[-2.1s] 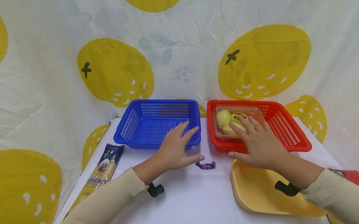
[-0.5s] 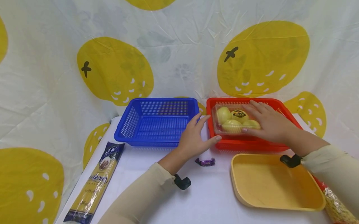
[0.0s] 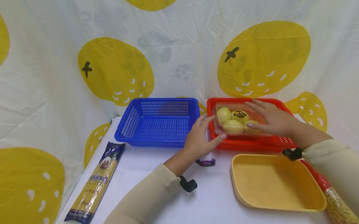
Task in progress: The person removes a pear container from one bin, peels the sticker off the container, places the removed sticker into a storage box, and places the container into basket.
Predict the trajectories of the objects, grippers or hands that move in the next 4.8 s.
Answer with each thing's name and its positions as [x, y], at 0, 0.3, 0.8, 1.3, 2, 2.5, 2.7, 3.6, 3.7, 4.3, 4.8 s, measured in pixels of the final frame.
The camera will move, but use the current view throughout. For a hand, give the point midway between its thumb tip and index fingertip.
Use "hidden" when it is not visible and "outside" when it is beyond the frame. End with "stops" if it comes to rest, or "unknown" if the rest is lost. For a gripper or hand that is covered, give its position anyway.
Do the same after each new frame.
left hand: [224, 125] [229, 126] [230, 128] [222, 132] stops
right hand: [251, 115] [254, 113] [257, 107] [259, 107] [262, 109] [260, 111] [260, 111] [260, 110] [261, 109] [263, 104] [263, 106]

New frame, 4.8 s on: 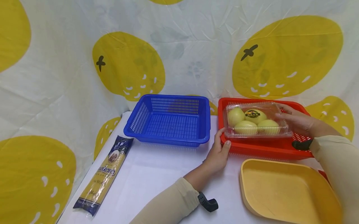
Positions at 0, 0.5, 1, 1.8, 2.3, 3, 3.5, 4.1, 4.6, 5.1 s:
clear plastic container of pears: [256, 120] [257, 119] [259, 115] [270, 115] [272, 121] [260, 129] [245, 135] [223, 142] [204, 151] [186, 156]
left hand: [232, 134] [233, 135] [234, 134] [235, 129] [230, 124] [216, 121] [202, 119] [186, 123] [172, 129] [156, 131]
right hand: [279, 108] [280, 106] [284, 102] [297, 101] [302, 107] [293, 115] [282, 122] [260, 130] [238, 137] [221, 142]

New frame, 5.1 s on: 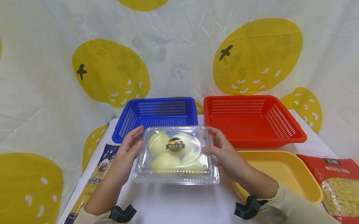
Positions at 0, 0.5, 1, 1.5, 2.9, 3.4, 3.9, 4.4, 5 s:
clear plastic container of pears: [176, 155] [159, 166] [153, 173] stops
black and gold sticker: [175, 145] [175, 145] [175, 145] [175, 145] [175, 145] [175, 145] [175, 145] [175, 145] [150, 164]
left hand: [145, 134] [133, 146] [131, 152] [130, 154] [134, 152] stops
right hand: [208, 138] [191, 150] [183, 157] [179, 157] [178, 157] [165, 165] [156, 162] [150, 164] [152, 160]

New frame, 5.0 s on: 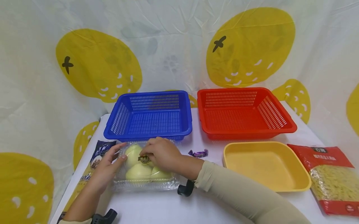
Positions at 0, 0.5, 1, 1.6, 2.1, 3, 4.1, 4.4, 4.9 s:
black and gold sticker: [144, 159] [144, 159] [145, 161] [147, 161] [157, 166] [211, 161] [254, 170] [252, 169] [251, 168]
right hand: [146, 156] [145, 157] [146, 159] [149, 158] [157, 162] [211, 157] [252, 169] stops

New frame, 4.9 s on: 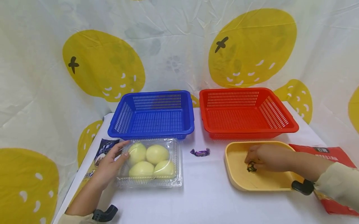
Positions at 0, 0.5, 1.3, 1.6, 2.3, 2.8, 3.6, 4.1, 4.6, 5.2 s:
clear plastic container of pears: [150, 163] [150, 163] [150, 163] [150, 163] [150, 163] [149, 164] [151, 166] [156, 166] [161, 164] [163, 145]
left hand: [131, 147] [128, 144] [113, 132] [114, 129] stops
right hand: [253, 170] [235, 166] [199, 160] [191, 154] [178, 148] [176, 146] [177, 149] [184, 147] [191, 143] [192, 124]

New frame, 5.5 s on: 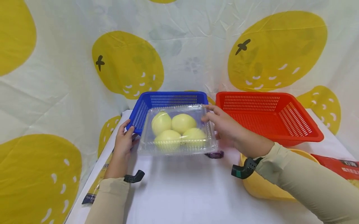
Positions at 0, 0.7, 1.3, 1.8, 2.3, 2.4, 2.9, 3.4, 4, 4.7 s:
clear plastic container of pears: [177, 131] [173, 110] [171, 111] [170, 112] [168, 112] [167, 112] [164, 111] stops
right hand: [208, 112] [201, 96] [194, 98] [191, 98] [188, 98] stops

